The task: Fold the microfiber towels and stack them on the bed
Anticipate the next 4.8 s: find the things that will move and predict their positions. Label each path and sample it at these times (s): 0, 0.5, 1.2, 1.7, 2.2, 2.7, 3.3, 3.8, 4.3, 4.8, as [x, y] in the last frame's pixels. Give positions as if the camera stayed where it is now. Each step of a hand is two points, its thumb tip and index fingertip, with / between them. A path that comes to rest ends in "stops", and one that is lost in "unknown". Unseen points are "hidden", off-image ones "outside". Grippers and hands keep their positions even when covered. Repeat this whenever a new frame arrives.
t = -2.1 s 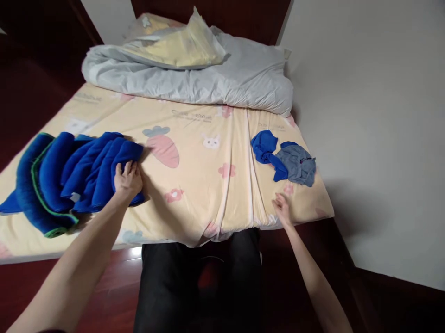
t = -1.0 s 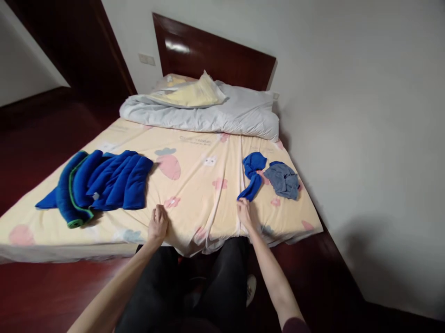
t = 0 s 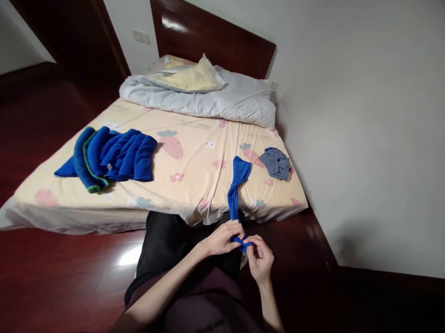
blue microfiber towel: [234, 198] [233, 228] [235, 238] [245, 231] [267, 227] [223, 212] [187, 210] [211, 202] [215, 136] [212, 166]
left hand: [242, 241]/[241, 242] [233, 244]/[222, 246] [211, 243]/[201, 237] [202, 221]/[204, 221] [179, 222]/[187, 217] [101, 186]/[112, 182] [51, 190]/[63, 190] [134, 162]/[130, 163] [129, 119]/[134, 121] [147, 176]/[151, 177]
right hand: [250, 245]/[244, 244] [288, 241]/[285, 240] [308, 231]/[308, 232] [310, 222]/[315, 223] unknown

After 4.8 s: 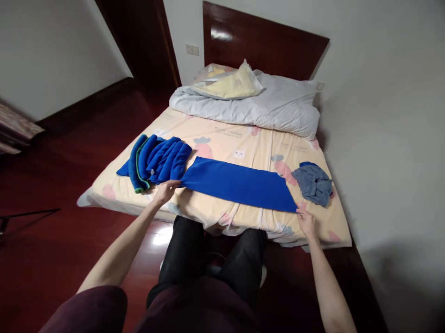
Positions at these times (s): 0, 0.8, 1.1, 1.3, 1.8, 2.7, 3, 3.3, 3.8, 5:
left hand: [179, 185]/[182, 185] [184, 204]/[190, 204] [191, 198]/[197, 196] [218, 188]/[220, 180] [224, 195]/[226, 186] [224, 195]/[227, 185] [225, 194]/[227, 186] [216, 193]/[219, 184] [210, 191]/[214, 183] [207, 170]/[204, 163]

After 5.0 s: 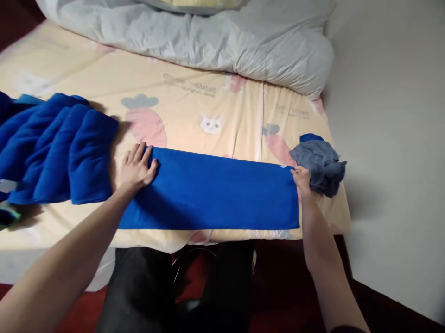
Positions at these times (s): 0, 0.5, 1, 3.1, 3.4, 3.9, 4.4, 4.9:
blue microfiber towel: [216, 191] [217, 193] [217, 193] [217, 193] [217, 193] [223, 193] [222, 194] [225, 201]
left hand: [157, 160]/[151, 146] [157, 160]/[151, 146] [147, 184]/[144, 168] [206, 201]/[209, 197] [227, 180]/[228, 174] [231, 160]/[232, 155] [232, 156]/[233, 152] [231, 150]/[234, 143]
right hand: [291, 169]/[290, 170] [273, 178]/[277, 168] [283, 200]/[288, 187] [226, 231]/[218, 229] [226, 229]/[218, 221] [222, 227]/[220, 221] [218, 231]/[217, 226] [225, 247]/[221, 243]

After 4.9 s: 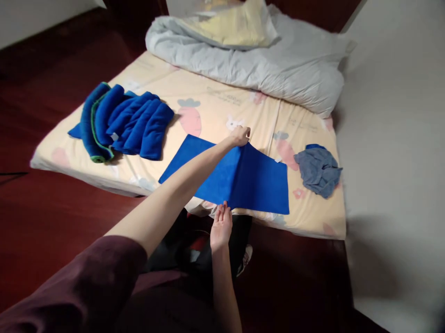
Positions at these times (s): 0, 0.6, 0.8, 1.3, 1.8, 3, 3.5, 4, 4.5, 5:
blue microfiber towel: [235, 175] [237, 188] [243, 178] [234, 172] [210, 180] [228, 101] [212, 164] [211, 165] [210, 171] [210, 171]
left hand: [246, 141]/[249, 137] [243, 116]/[244, 117] [237, 101]/[228, 101] [181, 97]/[184, 93] [109, 113]/[137, 104] [150, 55]/[161, 54] [174, 178]/[179, 173] unknown
right hand: [229, 208]/[227, 207] [289, 217]/[282, 216] [311, 205]/[307, 198] [310, 182]/[316, 169] [295, 194]/[299, 183] [282, 113]/[284, 117] [234, 196]/[238, 197] [231, 200]/[239, 200] [230, 206]/[240, 206] [231, 193]/[239, 193]

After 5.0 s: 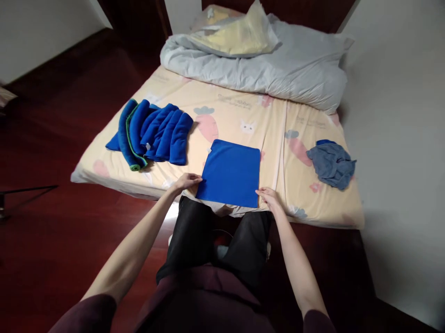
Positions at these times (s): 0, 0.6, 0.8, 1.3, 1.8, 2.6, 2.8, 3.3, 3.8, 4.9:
left hand: [205, 180]/[202, 180] [214, 146]/[212, 145] [215, 145]/[214, 144] [216, 140]/[214, 139] [219, 140]/[216, 141] [228, 150]/[225, 140] [229, 150]/[225, 140] [216, 182]/[215, 170] [200, 203]/[202, 191] [203, 184]/[204, 181]

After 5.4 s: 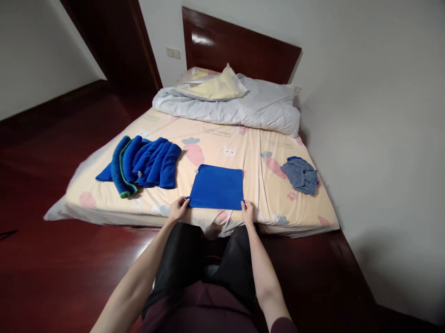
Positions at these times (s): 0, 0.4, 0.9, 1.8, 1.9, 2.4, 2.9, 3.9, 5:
left hand: [191, 200]/[189, 201] [189, 198]/[189, 200] [190, 197]/[190, 200] [189, 197]/[189, 200] [189, 197]/[189, 200] [189, 201]/[188, 204] [188, 202]/[187, 205] [195, 213]/[200, 205] [192, 197]/[190, 200]
right hand: [242, 202]/[241, 204] [242, 201]/[241, 203] [243, 201]/[241, 202] [242, 200]/[242, 203] [242, 200]/[241, 203] [242, 203]/[241, 208] [242, 204]/[241, 209] [236, 213]/[232, 205] [243, 200]/[243, 201]

